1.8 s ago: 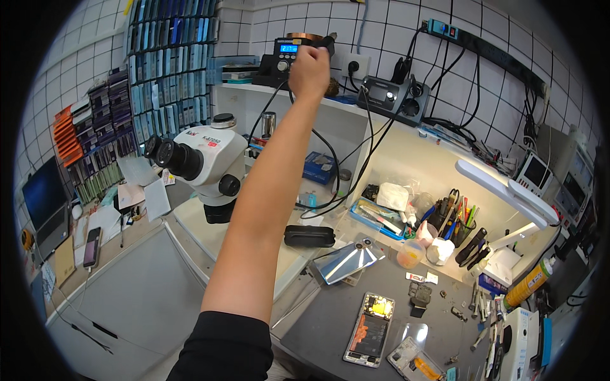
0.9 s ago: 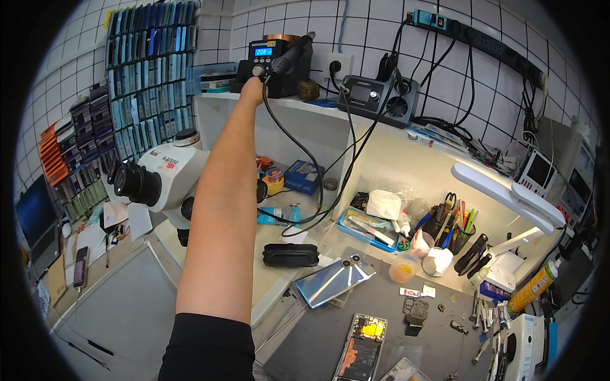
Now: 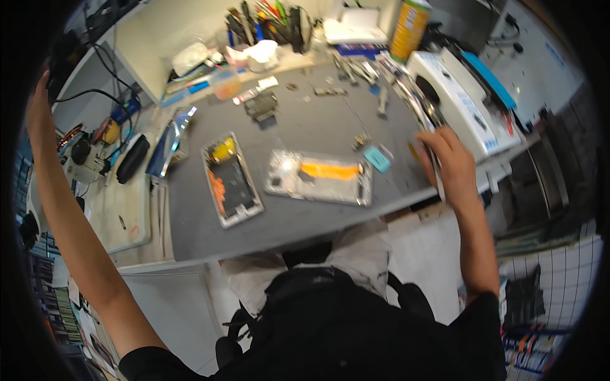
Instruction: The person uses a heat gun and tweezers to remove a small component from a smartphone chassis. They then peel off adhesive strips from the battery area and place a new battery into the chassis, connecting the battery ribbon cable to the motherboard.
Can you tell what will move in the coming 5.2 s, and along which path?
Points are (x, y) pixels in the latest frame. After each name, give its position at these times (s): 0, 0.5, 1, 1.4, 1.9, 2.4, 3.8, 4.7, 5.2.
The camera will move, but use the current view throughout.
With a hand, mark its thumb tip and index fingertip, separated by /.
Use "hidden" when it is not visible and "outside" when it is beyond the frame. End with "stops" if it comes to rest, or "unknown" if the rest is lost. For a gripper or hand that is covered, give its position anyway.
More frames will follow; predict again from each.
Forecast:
empty silver phone frame with orange ribbon: (318, 177) (318, 177) (332, 177) (318, 177) (311, 169) (318, 166) (310, 167) stops
metal tweezers: (435, 170) (420, 140) (422, 141) (412, 139) stops
right hand: (422, 149)/(416, 138) (422, 141)/(417, 135) (425, 142)/(418, 134) (410, 160)/(402, 149) (356, 191)/(364, 178) (360, 186)/(369, 182) (367, 189)/(372, 182) (362, 189)/(362, 180) (362, 190)/(363, 182)

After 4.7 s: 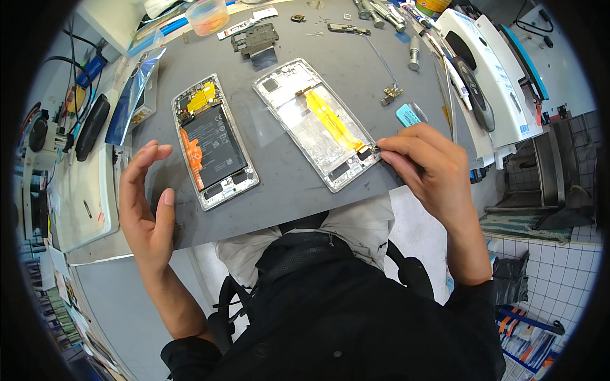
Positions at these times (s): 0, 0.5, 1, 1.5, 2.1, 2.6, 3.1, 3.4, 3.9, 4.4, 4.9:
right hand: (383, 154)/(385, 144) (384, 156)/(387, 146) (385, 158)/(383, 147) (386, 161)/(380, 149) (391, 172)/(376, 151) (388, 161)/(385, 148) (389, 165)/(381, 151) (382, 169)/(386, 146) (371, 165)/(384, 143) (378, 160)/(392, 160) (370, 164)/(381, 162)

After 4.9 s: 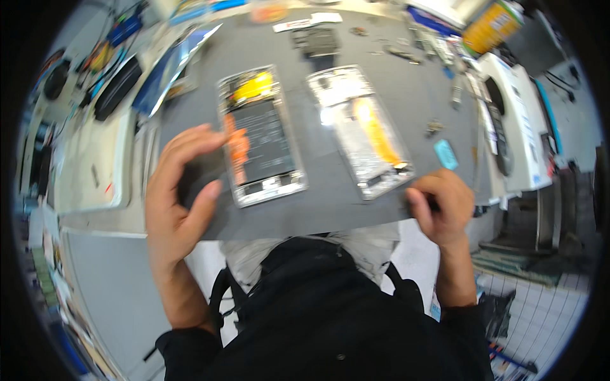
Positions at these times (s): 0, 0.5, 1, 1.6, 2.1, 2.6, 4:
left hand: (212, 187)/(214, 142) (197, 175)/(195, 130) (203, 172)/(203, 130) (213, 174)/(211, 131) (217, 174)/(214, 131) unknown
right hand: (402, 187)/(414, 188) (468, 123)/(470, 117) (436, 124)/(433, 109) (446, 129)/(441, 114) (451, 131)/(449, 119) (450, 127)/(446, 120) (314, 130)/(311, 122)

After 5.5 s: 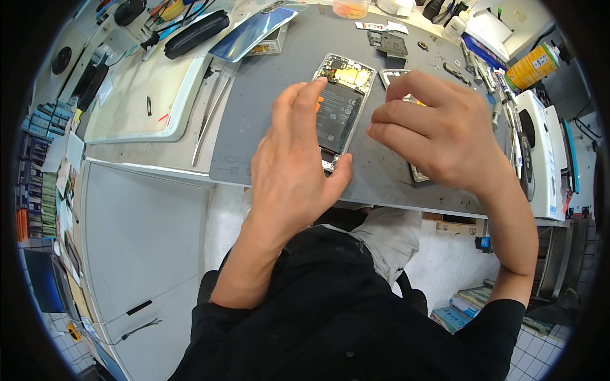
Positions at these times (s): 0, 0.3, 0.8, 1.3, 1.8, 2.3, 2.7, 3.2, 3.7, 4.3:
clear plastic adhesive film: (385, 119) (385, 119) (385, 119) (348, 155) (347, 154) (343, 147) (348, 147) (358, 156) (360, 158) (350, 160)
left hand: (340, 155)/(318, 78) (336, 162)/(299, 80) (317, 165)/(296, 84) (317, 159)/(296, 81) (312, 164)/(297, 86) (316, 164)/(301, 95) (316, 162)/(300, 95) (319, 157)/(302, 93) (317, 159)/(305, 92) (315, 155)/(310, 77)
right hand: (395, 143)/(384, 130) (404, 170)/(396, 150) (395, 146)/(355, 126) (363, 155)/(361, 144) (362, 155)/(357, 140) (368, 148)/(357, 130) (363, 141)/(358, 134) (381, 162)/(365, 146) (382, 179)/(358, 158) (379, 186)/(359, 160)

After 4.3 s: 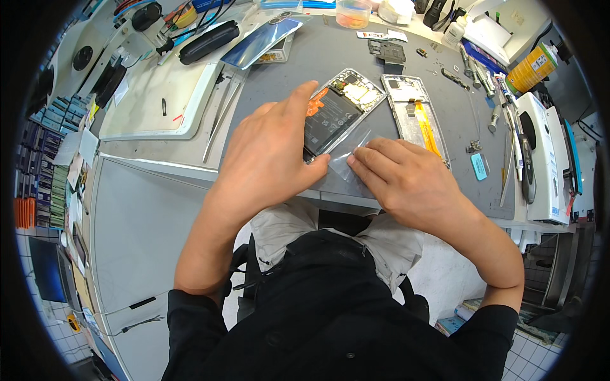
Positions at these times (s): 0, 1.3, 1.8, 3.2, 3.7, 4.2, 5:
black battery with orange pull tab: (330, 120) (330, 120) (330, 120) (330, 120) (330, 120) (325, 121) (313, 51)
clear plastic adhesive film: (350, 160) (350, 158) (358, 149) (356, 151) (359, 151) (357, 175) (357, 175)
left hand: (317, 155)/(312, 82) (297, 137)/(305, 75) (319, 168)/(306, 90) (323, 158)/(310, 92) (323, 154)/(302, 85) (321, 161)/(297, 84) (327, 172)/(285, 75)
right hand: (377, 185)/(358, 160) (371, 181)/(358, 161) (364, 174)/(360, 158) (375, 177)/(359, 157) (365, 186)/(356, 165) (348, 133)/(340, 122) (340, 54)/(344, 55)

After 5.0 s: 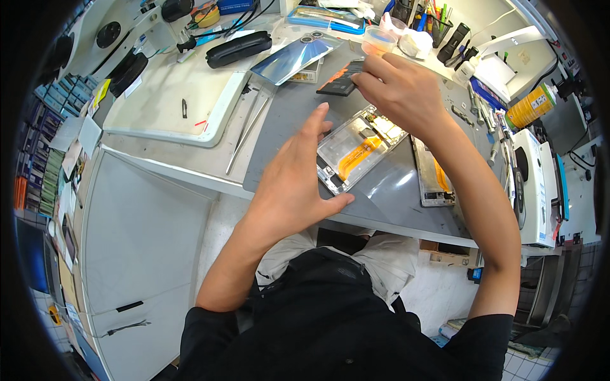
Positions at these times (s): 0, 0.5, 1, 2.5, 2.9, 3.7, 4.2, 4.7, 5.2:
black battery with orange pull tab: (344, 78) (338, 90) (338, 90) (338, 90) (338, 90) (338, 90) (338, 90) (338, 90) hidden
clear plastic adhesive film: (394, 184) (394, 184) (371, 168) (365, 140) (364, 136) (357, 126) (345, 123) (335, 124) (326, 132)
left hand: (345, 195)/(321, 100) (341, 192)/(323, 105) (345, 188)/(327, 106) (345, 186)/(329, 123) (344, 187)/(329, 126) (341, 188)/(328, 129) stops
right hand: (368, 85)/(372, 87) (359, 176)/(354, 134) (380, 199)/(372, 172) (381, 128)/(390, 126) (380, 119)/(387, 116) (367, 103)/(377, 101) (357, 99)/(362, 94) (350, 104)/(355, 100) (328, 110)/(330, 105)

